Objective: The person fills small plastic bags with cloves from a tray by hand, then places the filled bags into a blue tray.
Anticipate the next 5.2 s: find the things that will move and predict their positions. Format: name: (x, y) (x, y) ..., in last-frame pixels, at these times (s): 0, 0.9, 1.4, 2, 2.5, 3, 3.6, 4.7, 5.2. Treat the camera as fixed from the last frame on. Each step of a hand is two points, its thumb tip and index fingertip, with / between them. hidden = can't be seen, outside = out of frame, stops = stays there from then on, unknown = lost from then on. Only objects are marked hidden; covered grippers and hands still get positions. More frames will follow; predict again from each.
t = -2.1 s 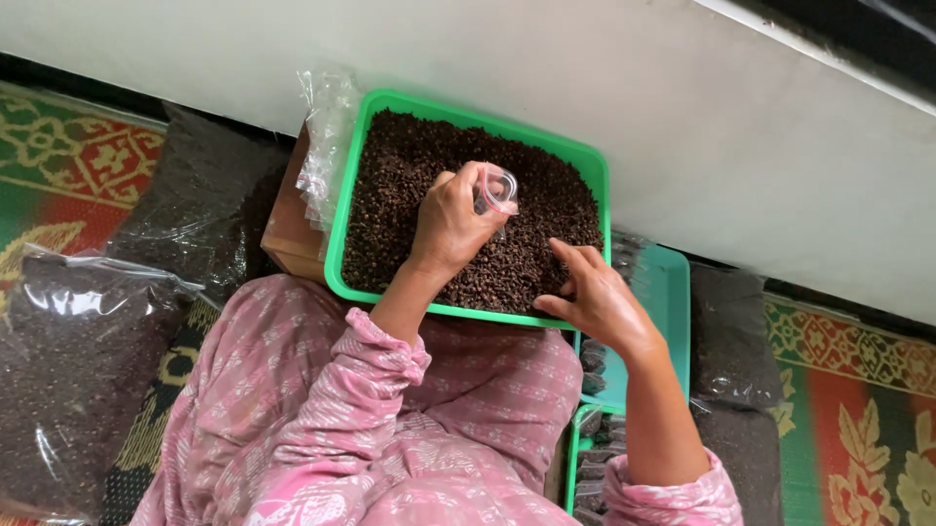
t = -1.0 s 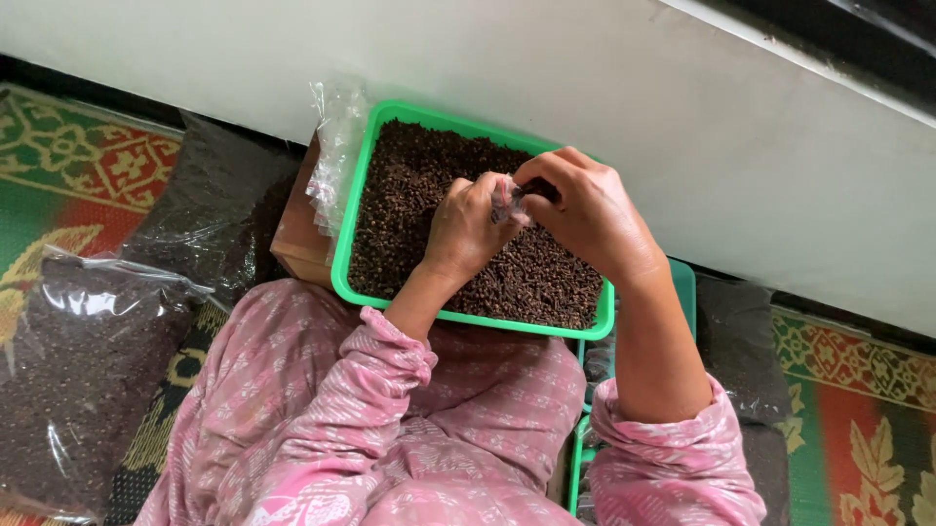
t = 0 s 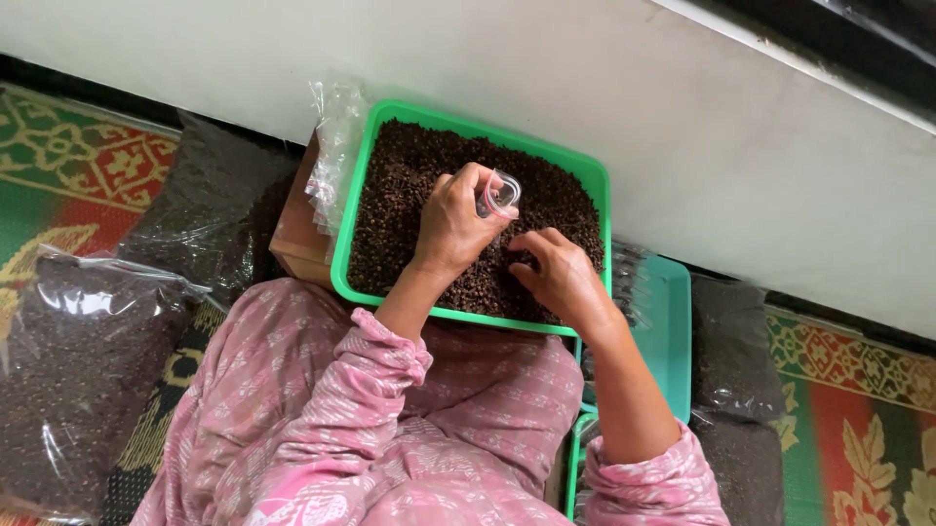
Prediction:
small clear zip bag: (497, 196) (504, 201) (508, 203) (509, 197) (541, 203) (552, 227) (525, 211) (538, 221) (531, 219)
left hand: (512, 207)/(496, 187) (516, 221)/(499, 189) (518, 219)/(501, 195) (518, 219)/(503, 191) (551, 243)/(542, 227) (563, 269)/(566, 237) (545, 229)/(521, 179) (548, 241)/(535, 213) (541, 242)/(529, 205)
right hand: (512, 270)/(509, 246) (528, 251)/(527, 220) (550, 246)/(547, 231) (523, 216)/(521, 204) (581, 205)/(579, 199) (578, 229)/(582, 224) (532, 214)/(537, 213) (573, 225)/(571, 208) (558, 277)/(558, 245)

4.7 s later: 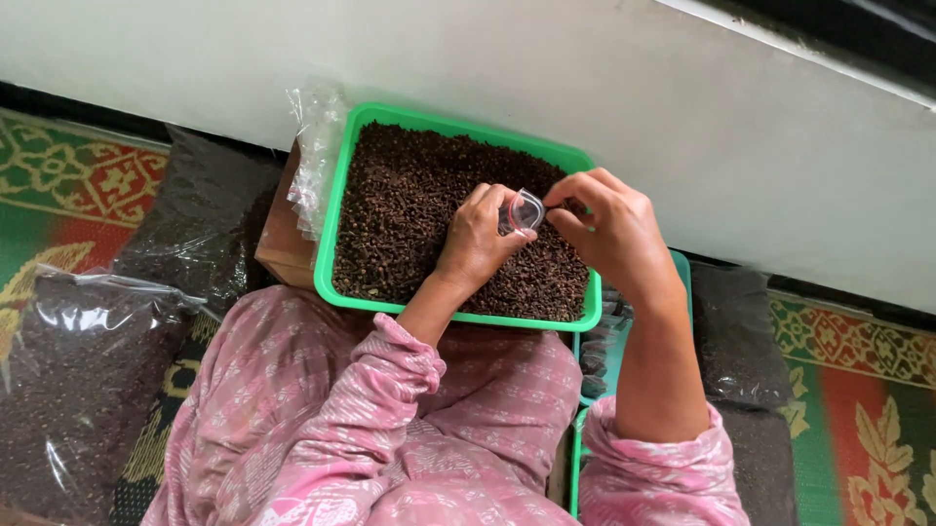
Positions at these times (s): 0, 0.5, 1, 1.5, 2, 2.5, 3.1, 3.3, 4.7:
small clear zip bag: (521, 215) (514, 213) (513, 212) (512, 210) (527, 219) (570, 244) (652, 331) (635, 336) hidden
left hand: (533, 235)/(518, 207) (525, 236)/(511, 200) (523, 232)/(510, 195) (524, 233)/(510, 200) (541, 250)/(531, 192) (580, 275)/(583, 235) (519, 274)/(534, 271) (515, 274)/(532, 272) (351, 202)/(370, 193)
right hand: (554, 217)/(550, 200) (545, 270)/(544, 238) (537, 260)/(533, 243) (543, 197)/(538, 183) (556, 218)/(552, 208) (594, 240)/(593, 229) (665, 332)/(664, 327) (650, 333)/(648, 329) (652, 332)/(667, 322)

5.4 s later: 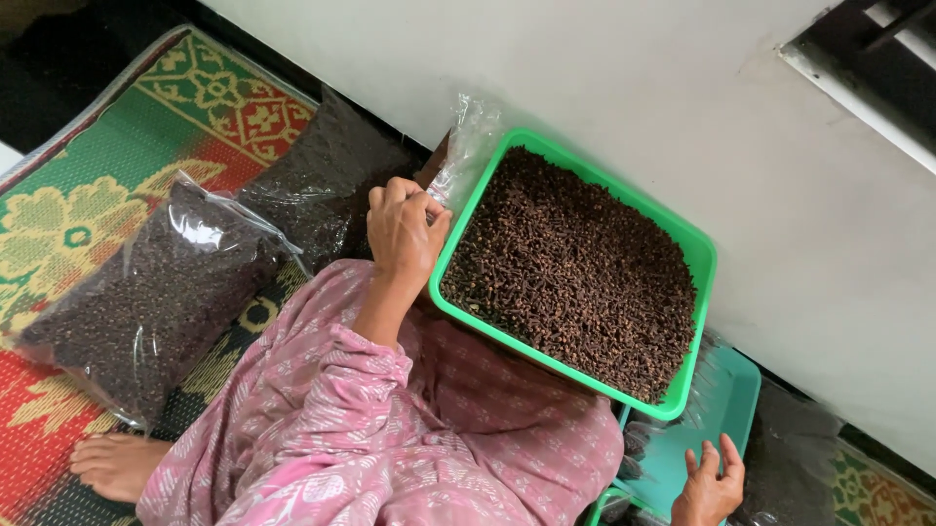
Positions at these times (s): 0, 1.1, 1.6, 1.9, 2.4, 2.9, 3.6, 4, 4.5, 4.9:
small clear zip bag: (439, 193) (614, 258) (622, 307) (598, 308) (591, 302) (604, 324) (630, 330) (628, 325) (611, 336) (606, 324)
left hand: (447, 214)/(436, 219) (594, 267)/(579, 270) (644, 329)/(637, 317) (632, 326)/(609, 327) (619, 301)/(604, 317) (632, 333)/(627, 343) (617, 324)/(619, 320) (609, 322)/(599, 245) (621, 368)/(624, 319) (625, 359)/(616, 307)
right hand: (715, 445)/(727, 440) (679, 358)/(662, 305) (641, 340)/(631, 337) (646, 348)/(638, 327) (629, 367)/(630, 351) (631, 354)/(623, 347) (635, 356)/(646, 339) (640, 357)/(655, 328) (631, 355)/(619, 344) (620, 356)/(626, 334)

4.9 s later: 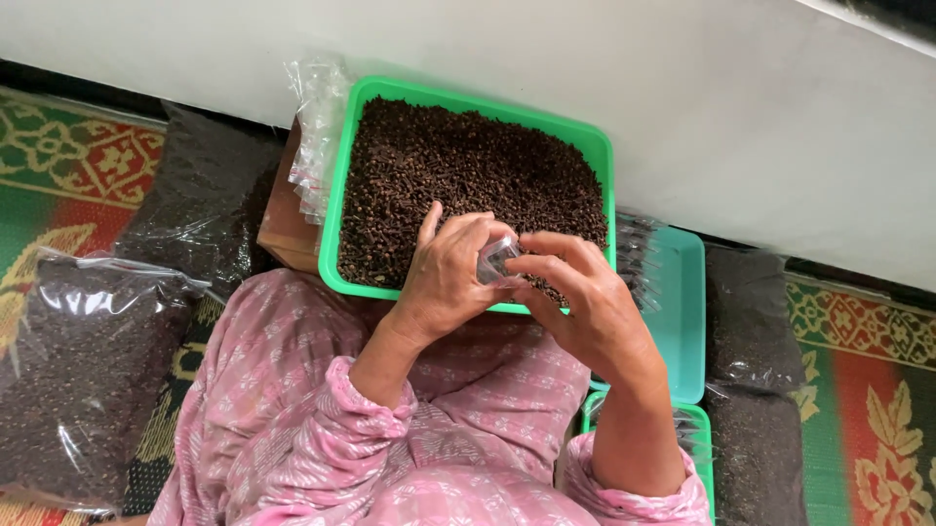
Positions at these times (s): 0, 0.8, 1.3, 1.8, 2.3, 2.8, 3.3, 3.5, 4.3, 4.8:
small clear zip bag: (497, 260) (499, 274) (403, 201) (379, 198) (393, 221) (404, 233) (433, 213) (458, 200) (490, 183) (480, 181)
left hand: (532, 286)/(508, 239) (518, 297)/(515, 255) (447, 204)/(417, 191) (431, 198)/(389, 185) (436, 217)/(402, 206) (444, 230)/(415, 215) (471, 220)/(439, 198) (491, 210)/(462, 185) (511, 204)/(483, 171) (506, 202)/(481, 166)
right hand: (514, 288)/(509, 265) (495, 285)/(504, 276) (507, 206)/(502, 176) (413, 235)/(408, 200) (456, 138)/(451, 114) (473, 184)/(468, 164) (496, 184)/(495, 159) (483, 222)/(477, 190) (501, 193)/(483, 161) (490, 249)/(498, 193)

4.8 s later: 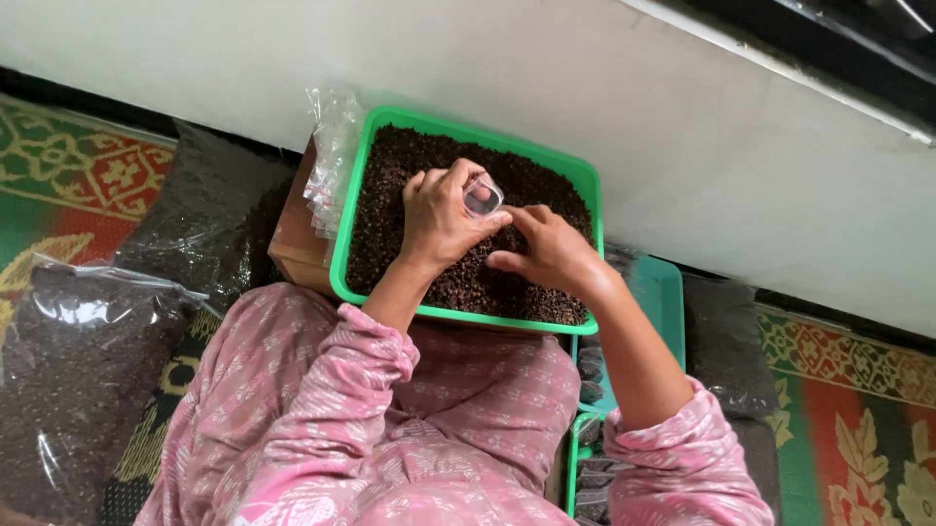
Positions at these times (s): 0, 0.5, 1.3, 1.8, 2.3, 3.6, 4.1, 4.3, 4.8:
left hand: (504, 217)/(482, 183) (499, 220)/(473, 193) (495, 226)/(472, 190) (484, 220)/(460, 193) (488, 218)/(466, 195) (499, 222)/(472, 202) (489, 229)/(462, 195) (492, 227)/(465, 195) (496, 224)/(469, 195)
right hand: (487, 261)/(495, 210) (511, 250)/(506, 230) (535, 262)/(530, 205) (475, 258)/(476, 209) (491, 201)/(483, 181) (526, 222)/(521, 204) (510, 207)/(502, 173) (517, 267)/(516, 229) (522, 233)/(519, 211)

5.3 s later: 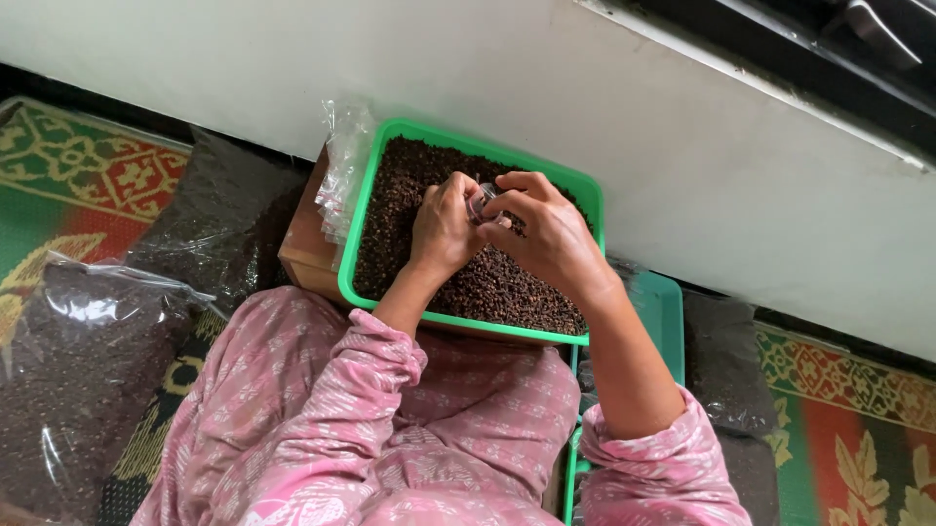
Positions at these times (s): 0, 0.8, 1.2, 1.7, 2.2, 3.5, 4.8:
small clear zip bag: (484, 206) (522, 208) (523, 208) (529, 213) (522, 231) (584, 264) (620, 358)
left hand: (492, 230)/(473, 202) (534, 243)/(520, 219) (549, 241)/(535, 206) (554, 229)/(549, 191) (543, 199)/(546, 188) (602, 275)/(604, 239) (565, 319)/(573, 316)
right hand: (482, 228)/(484, 213) (563, 217)/(564, 211) (560, 221)/(564, 210) (562, 214)/(561, 205) (557, 216)/(572, 170) (637, 258)/(632, 250) (624, 364)/(651, 353)

